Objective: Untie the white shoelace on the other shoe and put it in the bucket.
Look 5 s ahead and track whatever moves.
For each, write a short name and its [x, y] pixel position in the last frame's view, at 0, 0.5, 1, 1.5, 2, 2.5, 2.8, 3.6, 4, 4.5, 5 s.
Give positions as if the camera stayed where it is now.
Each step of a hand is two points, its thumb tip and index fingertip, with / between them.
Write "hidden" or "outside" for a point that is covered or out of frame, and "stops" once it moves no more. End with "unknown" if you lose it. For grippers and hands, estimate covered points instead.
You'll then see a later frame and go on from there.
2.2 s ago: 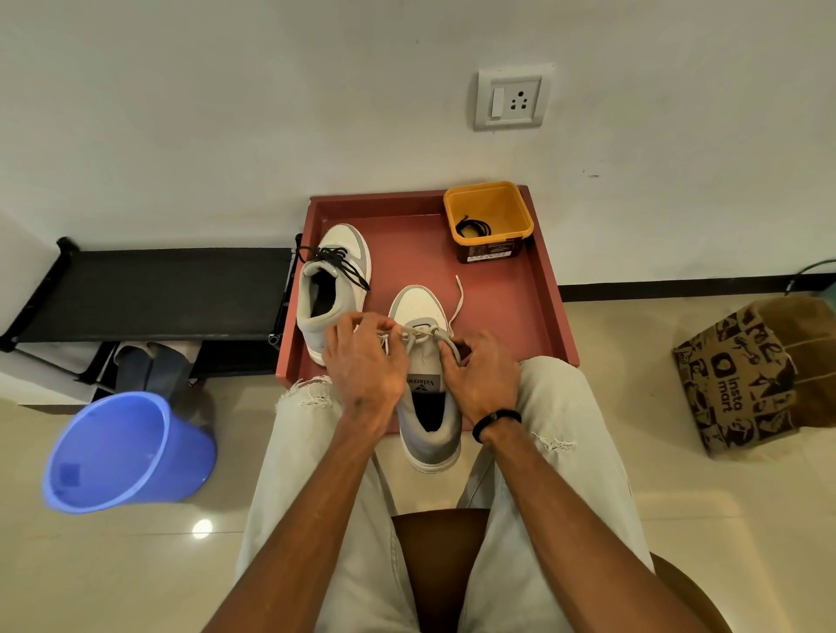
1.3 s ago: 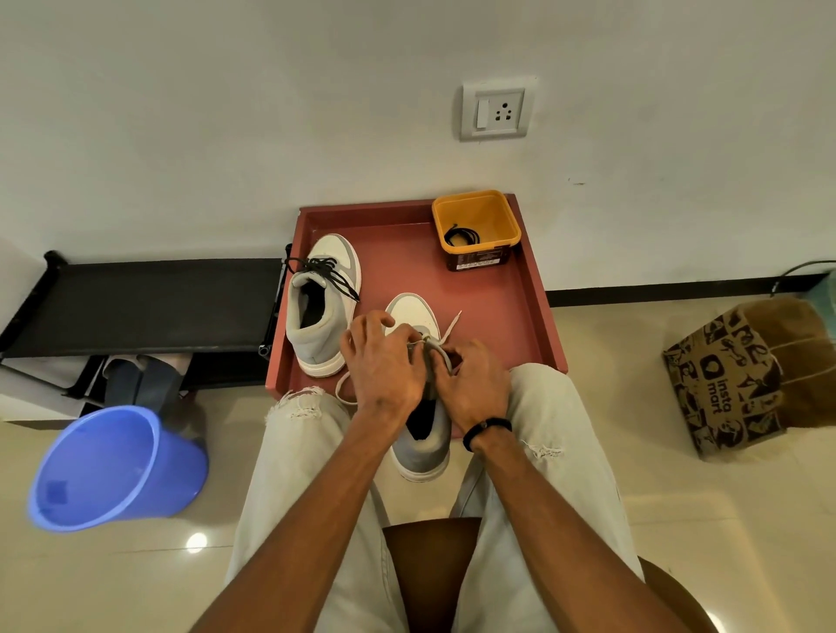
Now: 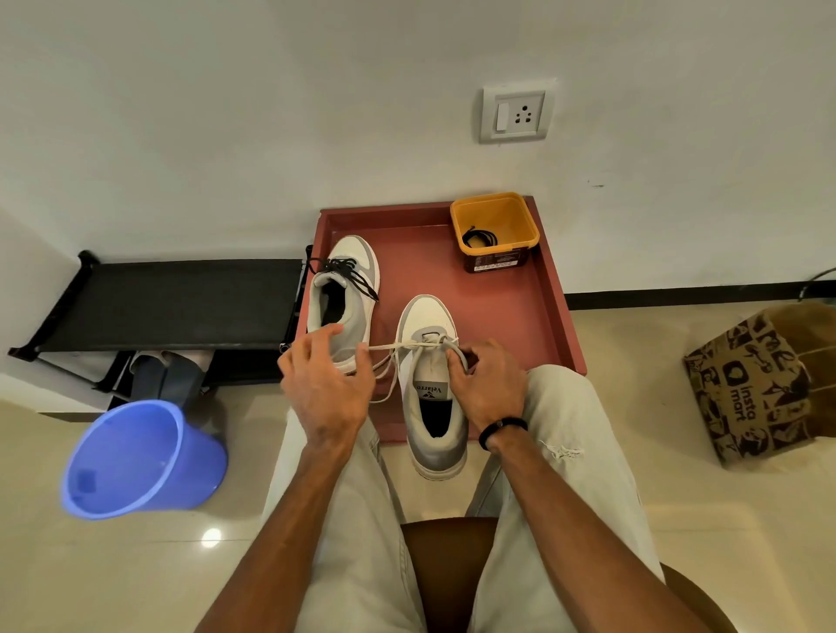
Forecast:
white shoelace: [387, 350] [439, 339] [426, 343] [423, 337] [417, 343] [440, 340] [424, 343] [440, 338] [428, 342] [418, 345] [446, 337]
left hand: [364, 345]/[341, 334] [438, 346]/[429, 339] [418, 348]/[410, 344] [423, 357]/[410, 336] [412, 355]/[413, 343] [409, 358]/[409, 343] stops
right hand: [446, 345]/[456, 356] [449, 347]/[458, 357] [449, 348]/[458, 357] [439, 356]/[431, 343] [430, 349]/[433, 350] [472, 333]/[481, 326] [433, 348]/[432, 328] [476, 323]/[477, 321] [433, 340]/[439, 332] [432, 349]/[428, 343] [464, 320]/[462, 316]

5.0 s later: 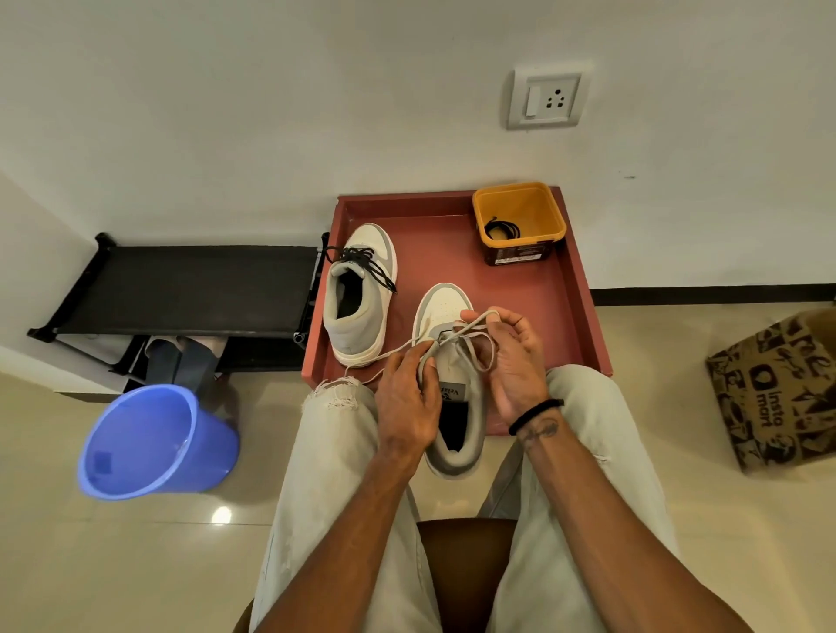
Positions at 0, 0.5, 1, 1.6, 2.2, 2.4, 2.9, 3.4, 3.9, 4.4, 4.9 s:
white shoelace: [468, 333] [445, 337] [447, 336] [444, 334] [450, 336] [463, 338] [464, 339] [480, 348] [468, 345] [465, 351] [466, 352]
left hand: [428, 357]/[426, 339] [430, 359]/[429, 341] [428, 357]/[427, 339] [429, 358]/[427, 338] [427, 359]/[434, 335] [457, 348]/[449, 336] [462, 347]/[450, 347] [470, 359]/[464, 350] [467, 365]/[452, 352] [442, 347]/[433, 350] [466, 363]/[461, 348]
right hand: [488, 316]/[485, 311] [453, 344]/[449, 333] [462, 330]/[461, 332] [451, 347]/[470, 307] [471, 346]/[472, 348] [468, 345]/[471, 348] [473, 350]/[473, 352] [483, 362]/[480, 354] [475, 362]/[473, 355] [480, 365]/[481, 363] [476, 363]/[478, 365]

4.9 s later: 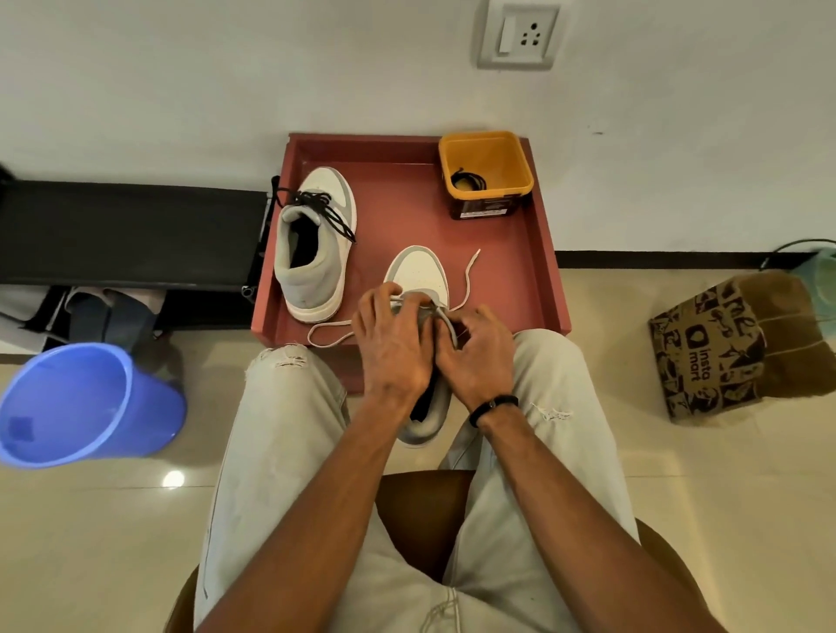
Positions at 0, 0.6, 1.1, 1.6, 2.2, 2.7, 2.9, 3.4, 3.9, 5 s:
white shoelace: [428, 307] [385, 296] [424, 306] [392, 298] [362, 320] [402, 315] [411, 312] [440, 300] [419, 318] [445, 322]
left hand: [428, 318]/[424, 302] [359, 284]/[353, 286] [423, 316]/[415, 309] [350, 287]/[347, 289] [300, 289]/[276, 280] [407, 321]/[395, 299] [403, 315]/[397, 300] stops
right hand: [439, 318]/[441, 320] [441, 315]/[444, 318] [437, 320]/[440, 318] [440, 318]/[444, 317] [441, 319]/[444, 309] [423, 318]/[422, 309] [429, 313]/[427, 307] [477, 290]/[481, 290] [433, 311]/[438, 311] [496, 284]/[496, 302]

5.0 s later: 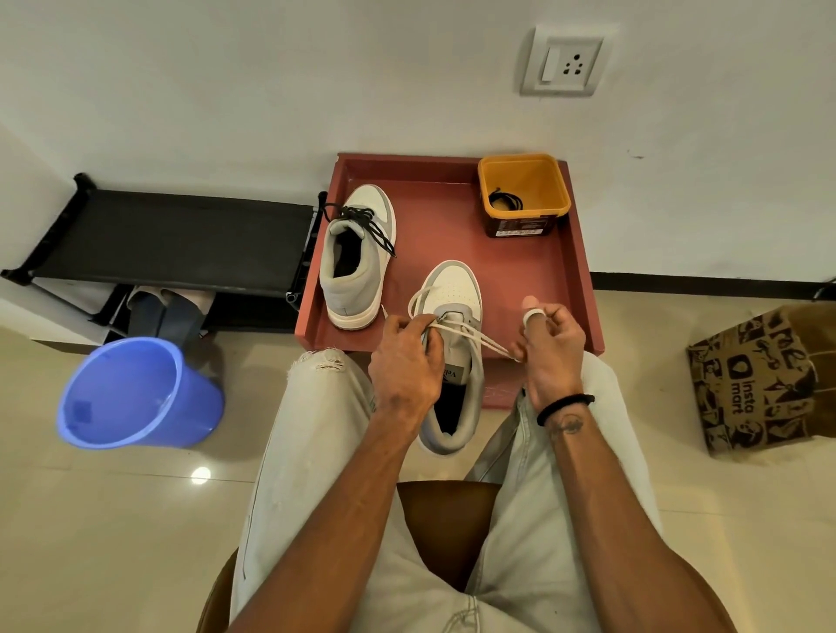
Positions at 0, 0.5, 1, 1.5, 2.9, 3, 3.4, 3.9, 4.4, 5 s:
white shoelace: [478, 335] [474, 325] [501, 340] [466, 334] [469, 264] [466, 246] [470, 226] [338, 232] [162, 314] [55, 376]
white and grey sneaker: [449, 359] [449, 359] [450, 359] [449, 359] [461, 342] stops
left hand: [432, 326]/[429, 314] [431, 326]/[428, 313] [433, 325]/[429, 313] [431, 327]/[424, 320] [451, 254]/[459, 254] [445, 240]/[457, 239] [412, 201]/[417, 188] [334, 244]/[332, 220] [122, 305]/[123, 297] [8, 362]/[9, 358]
right hand: [530, 301]/[529, 318] [496, 319]/[489, 331] [535, 304]/[530, 312] [471, 329]/[475, 332] [472, 268]/[470, 268] [468, 253]/[466, 243] [451, 206]/[470, 233] [354, 225]/[340, 213] [156, 295]/[144, 293] [49, 351]/[29, 338]

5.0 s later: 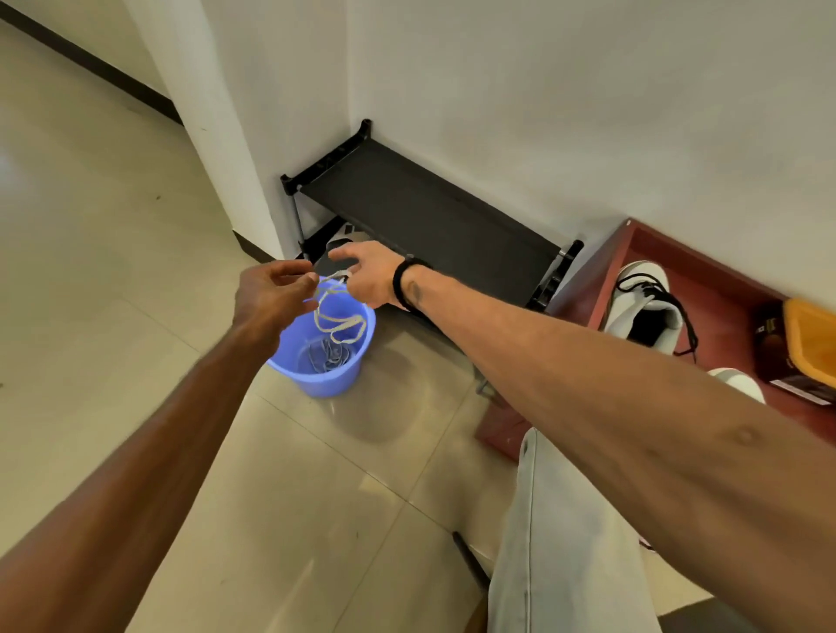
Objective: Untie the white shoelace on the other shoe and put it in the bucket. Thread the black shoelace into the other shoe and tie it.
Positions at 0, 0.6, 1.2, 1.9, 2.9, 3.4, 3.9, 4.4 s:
black shoelace: [804, 354] [804, 354] [804, 354] [804, 354] [798, 353] outside outside outside
left hand: [313, 280]/[306, 273] [397, 294]/[400, 288] [676, 302]/[675, 296] outside/[834, 352] [817, 356]/[807, 347] outside outside outside
right hand: [354, 290]/[332, 265] [435, 308]/[414, 296] [698, 329]/[686, 318] outside [802, 345]/[830, 353] outside outside outside

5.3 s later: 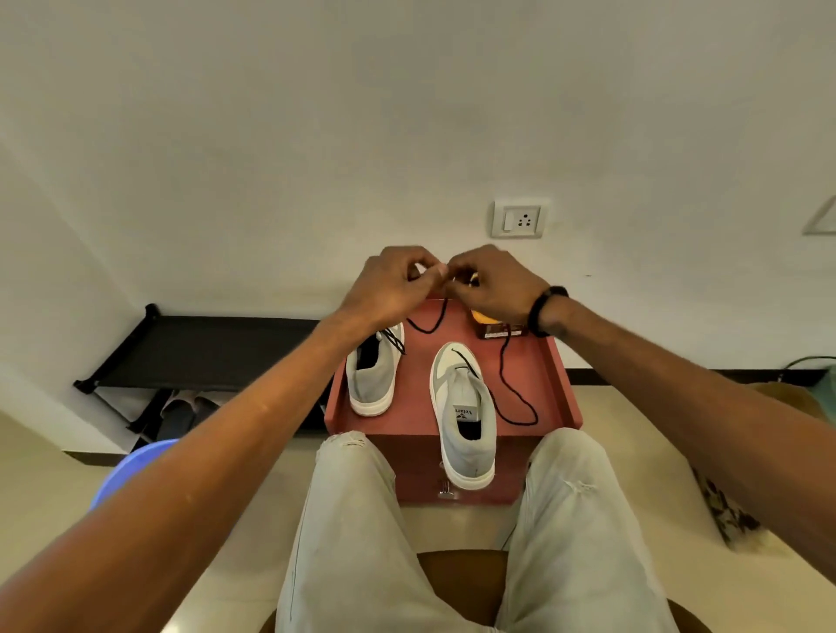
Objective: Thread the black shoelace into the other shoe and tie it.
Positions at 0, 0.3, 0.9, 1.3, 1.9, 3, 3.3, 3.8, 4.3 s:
black shoelace: [451, 307] [475, 288] [479, 280] [513, 259] [507, 313] [522, 370] [527, 358] [500, 366] [499, 361]
left hand: [442, 266]/[442, 274] [470, 297]/[458, 289] [478, 266]/[484, 265] [523, 241]/[533, 236] [486, 288]/[483, 302] [481, 364]/[486, 364] [515, 373]/[522, 384] [471, 357]/[487, 369] [483, 401]/[488, 411]
right hand: [443, 283]/[442, 285] [470, 221]/[467, 228] [490, 344]/[489, 315] [508, 294]/[510, 276] [516, 345]/[518, 331] [557, 354]/[552, 338] [546, 332]/[550, 325] [526, 409]/[508, 413] [478, 391]/[472, 377]

